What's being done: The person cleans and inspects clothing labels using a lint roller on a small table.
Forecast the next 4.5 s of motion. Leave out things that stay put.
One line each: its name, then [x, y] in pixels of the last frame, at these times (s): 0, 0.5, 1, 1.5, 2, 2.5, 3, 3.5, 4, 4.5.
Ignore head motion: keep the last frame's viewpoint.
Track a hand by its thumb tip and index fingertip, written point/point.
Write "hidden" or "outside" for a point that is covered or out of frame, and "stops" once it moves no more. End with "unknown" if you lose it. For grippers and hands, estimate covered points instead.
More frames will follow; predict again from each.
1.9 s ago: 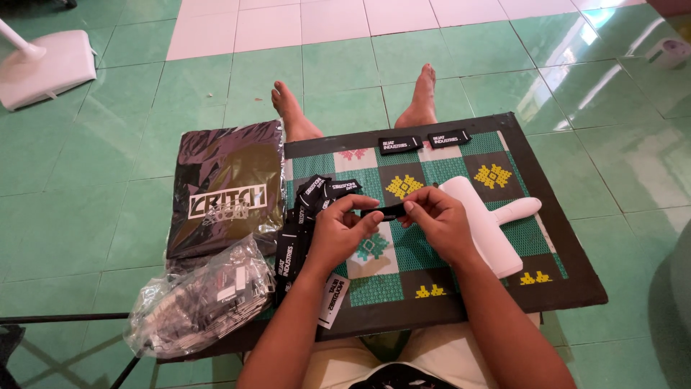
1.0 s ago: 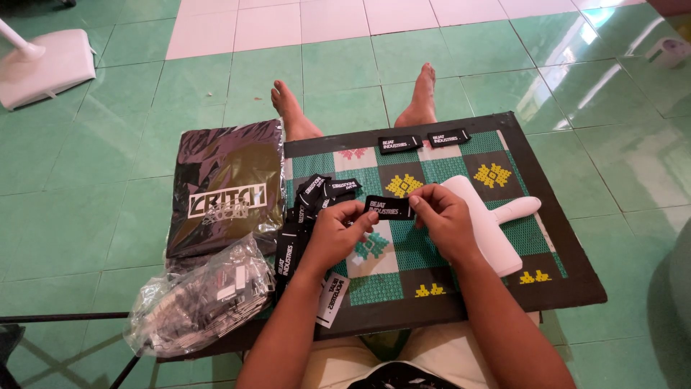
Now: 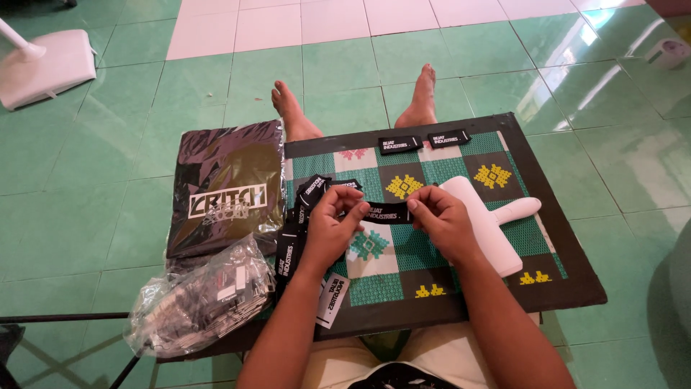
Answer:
black woven clothing label: [388, 214] [381, 214] [378, 218] [384, 215] [403, 210] [430, 207] [455, 139] [448, 141] stops
left hand: [366, 204]/[360, 196] [360, 203]/[360, 196] [373, 211]/[377, 202] [366, 208]/[372, 201] [383, 204]/[387, 198] [416, 204]/[417, 198] [445, 131]/[445, 128] [441, 134]/[436, 130] [441, 150]/[439, 131] [440, 150]/[437, 132]
right hand: [412, 202]/[409, 203] [408, 202]/[405, 200] [403, 207]/[400, 204] [408, 204]/[406, 198] [427, 196]/[423, 185] [456, 192]/[452, 185] [478, 128]/[479, 125] [466, 129]/[467, 125] [466, 148]/[465, 124] [466, 145]/[465, 130]

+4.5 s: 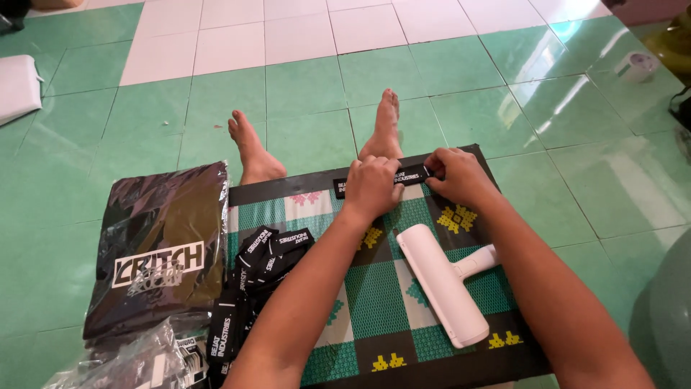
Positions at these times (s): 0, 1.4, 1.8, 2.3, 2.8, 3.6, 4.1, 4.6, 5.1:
black woven clothing label: [408, 175] [400, 187] stops
black woven clothing label: [278, 377] [278, 377] [297, 353] [296, 365] [329, 335] [347, 314] stops
black woven clothing label: hidden hidden hidden hidden hidden outside outside [312, 378] [345, 361]
left hand: [401, 187]/[397, 167] [304, 263]/[294, 237] [256, 379]/[275, 384] [274, 384]/[276, 374] outside/[270, 378] outside outside [283, 386]/[277, 380] outside/[291, 388]
right hand: [428, 181]/[427, 164] [358, 274]/[353, 254] [308, 353]/[305, 347] [313, 373]/[304, 368] [339, 339]/[336, 332] [299, 380]/[293, 351] [252, 387]/[261, 382] [351, 373]/[339, 376] [372, 360]/[364, 362]

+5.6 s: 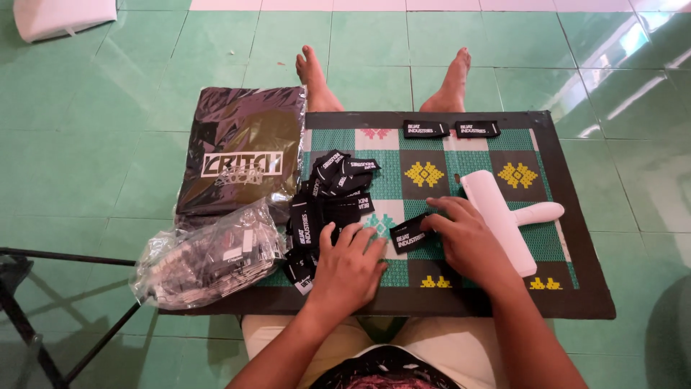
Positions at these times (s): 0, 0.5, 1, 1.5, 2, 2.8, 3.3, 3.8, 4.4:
left hand: [383, 265]/[383, 240] [406, 246]/[397, 218] [397, 235]/[394, 232] [392, 233]/[399, 228] [396, 240]/[399, 229] [392, 234]/[396, 231] [391, 235]/[394, 229] [400, 250]/[404, 226] [395, 242]/[403, 231]
right hand: [442, 228]/[427, 230] [424, 239]/[418, 212] [426, 232]/[423, 225] [427, 241]/[424, 231] [429, 239]/[423, 234] [432, 236]/[426, 230] stops

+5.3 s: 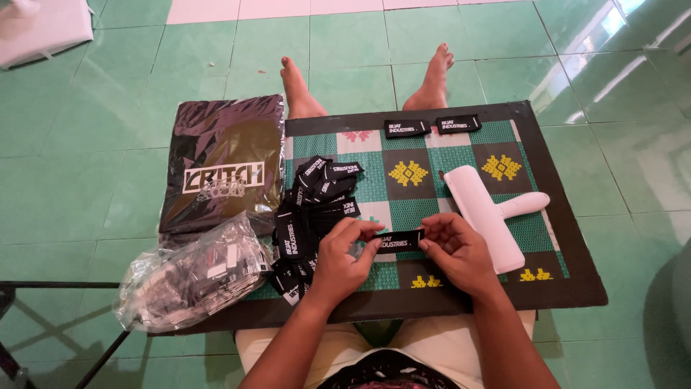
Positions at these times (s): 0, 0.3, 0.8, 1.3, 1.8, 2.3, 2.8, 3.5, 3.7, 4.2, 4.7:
black woven clothing label: [397, 241] [397, 242] [396, 243] [397, 243] [400, 236] [403, 229] stops
right hand: [422, 244]/[426, 220] [421, 244]/[424, 222] [418, 244]/[417, 225] [422, 236]/[417, 230] [424, 227]/[416, 222] [424, 220]/[418, 216] stops

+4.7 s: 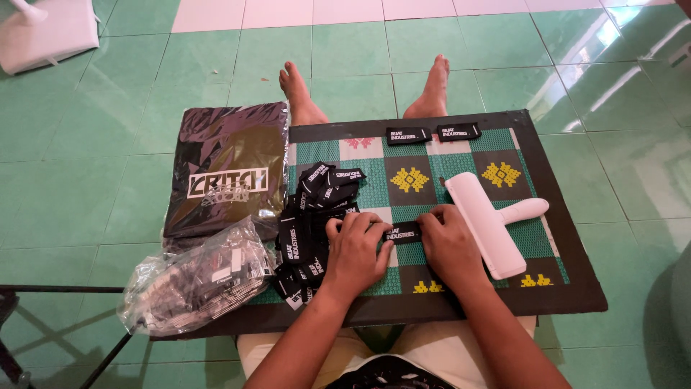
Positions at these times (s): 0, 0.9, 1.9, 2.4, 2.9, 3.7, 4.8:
white lint roller: [486, 224] [486, 224] [481, 226] [428, 248] [422, 250] [456, 250] [420, 255]
right hand: [425, 225]/[420, 221] [423, 235]/[419, 223] [466, 235]/[479, 186] [414, 253]/[421, 206] [406, 248]/[405, 210] [441, 247]/[444, 213] [403, 250]/[402, 214]

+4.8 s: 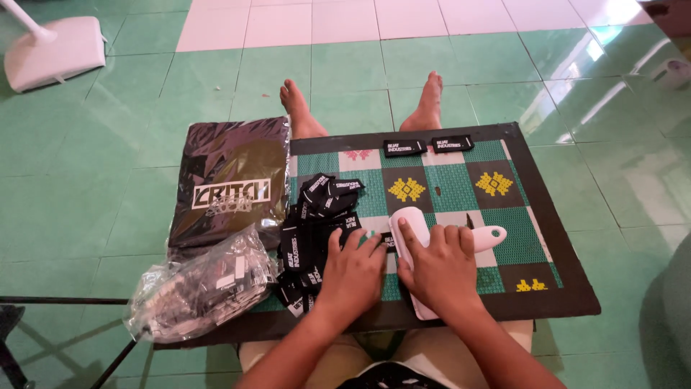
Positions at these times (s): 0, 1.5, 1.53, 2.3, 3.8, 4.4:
white lint roller: [418, 261] [435, 258] [440, 258] [418, 258] [465, 251] [415, 258]
left hand: [382, 261]/[385, 247] [371, 267]/[380, 253] [373, 271]/[380, 253] [384, 291]/[385, 250] stops
right hand: [402, 257]/[400, 223] [415, 257]/[419, 216] [419, 256]/[424, 215] [404, 255]/[404, 213] [448, 245]/[455, 206] [401, 251]/[397, 215]

